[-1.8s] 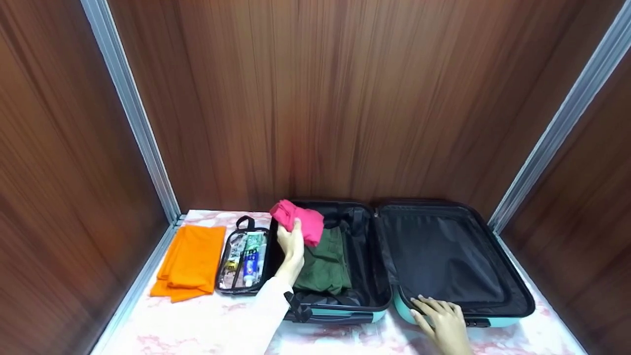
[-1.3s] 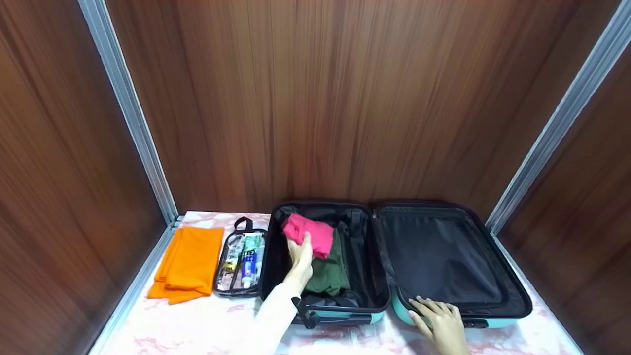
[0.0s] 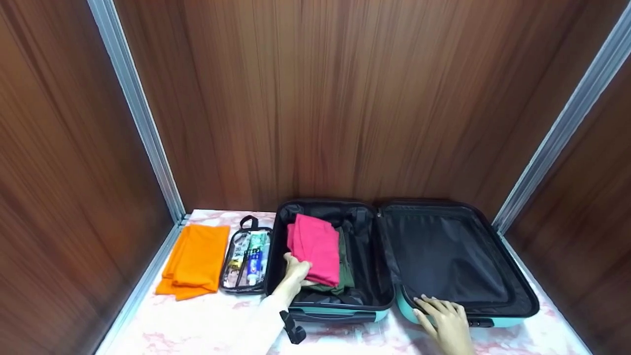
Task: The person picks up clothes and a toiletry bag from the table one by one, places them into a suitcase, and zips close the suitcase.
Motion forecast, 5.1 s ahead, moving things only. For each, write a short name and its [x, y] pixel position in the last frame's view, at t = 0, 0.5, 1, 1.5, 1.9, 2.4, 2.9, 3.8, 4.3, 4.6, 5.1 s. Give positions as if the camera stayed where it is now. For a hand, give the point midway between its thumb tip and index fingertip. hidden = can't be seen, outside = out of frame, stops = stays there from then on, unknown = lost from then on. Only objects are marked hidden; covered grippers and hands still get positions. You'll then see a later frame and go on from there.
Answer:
left hand: [307, 257] [307, 254] [316, 249] [317, 258] [318, 257] [319, 257] [317, 256] [302, 249] [292, 246] [287, 246] [278, 248]

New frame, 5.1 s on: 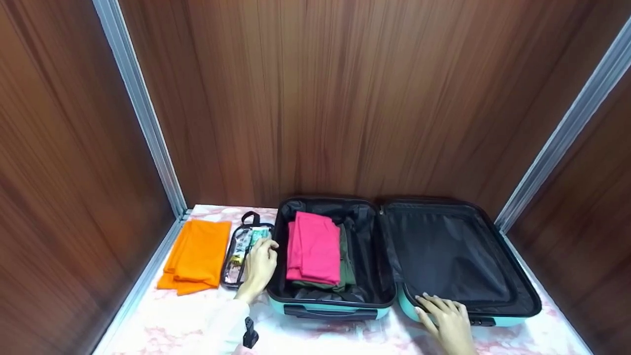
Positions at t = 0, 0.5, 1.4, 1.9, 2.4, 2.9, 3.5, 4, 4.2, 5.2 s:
left hand: [280, 244] [269, 246] [238, 251] [219, 257] [202, 269] [187, 276] [185, 271] [184, 277] [182, 279] [176, 275]

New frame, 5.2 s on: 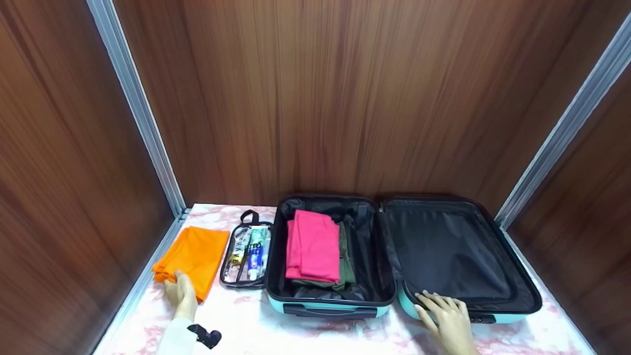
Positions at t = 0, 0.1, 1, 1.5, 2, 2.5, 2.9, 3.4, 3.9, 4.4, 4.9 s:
folded orange garment: [194, 260] [194, 260] [195, 262] [195, 259] [195, 256] [196, 252] [195, 248] [196, 244] [199, 240] [203, 235] [212, 229]
left hand: [175, 275] [179, 272] [187, 274] [187, 269] [185, 264] [186, 260] [185, 257] [186, 254] [189, 249] [193, 243] [201, 237]

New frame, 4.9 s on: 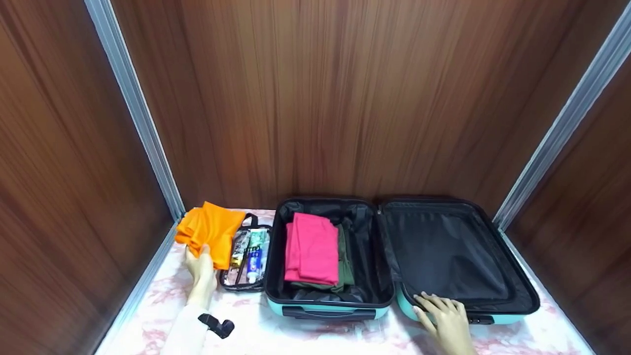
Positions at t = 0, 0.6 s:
left hand: [200, 240] [213, 234]

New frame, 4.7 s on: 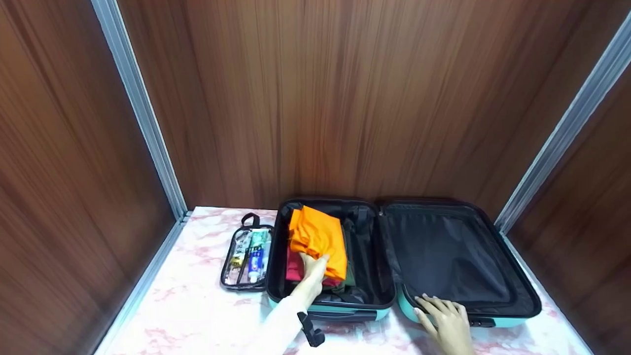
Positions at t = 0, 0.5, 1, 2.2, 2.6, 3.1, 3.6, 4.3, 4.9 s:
left hand: [322, 247] [316, 248] [304, 246] [304, 249] [315, 249] [321, 255] [314, 252] [310, 250] [300, 247]

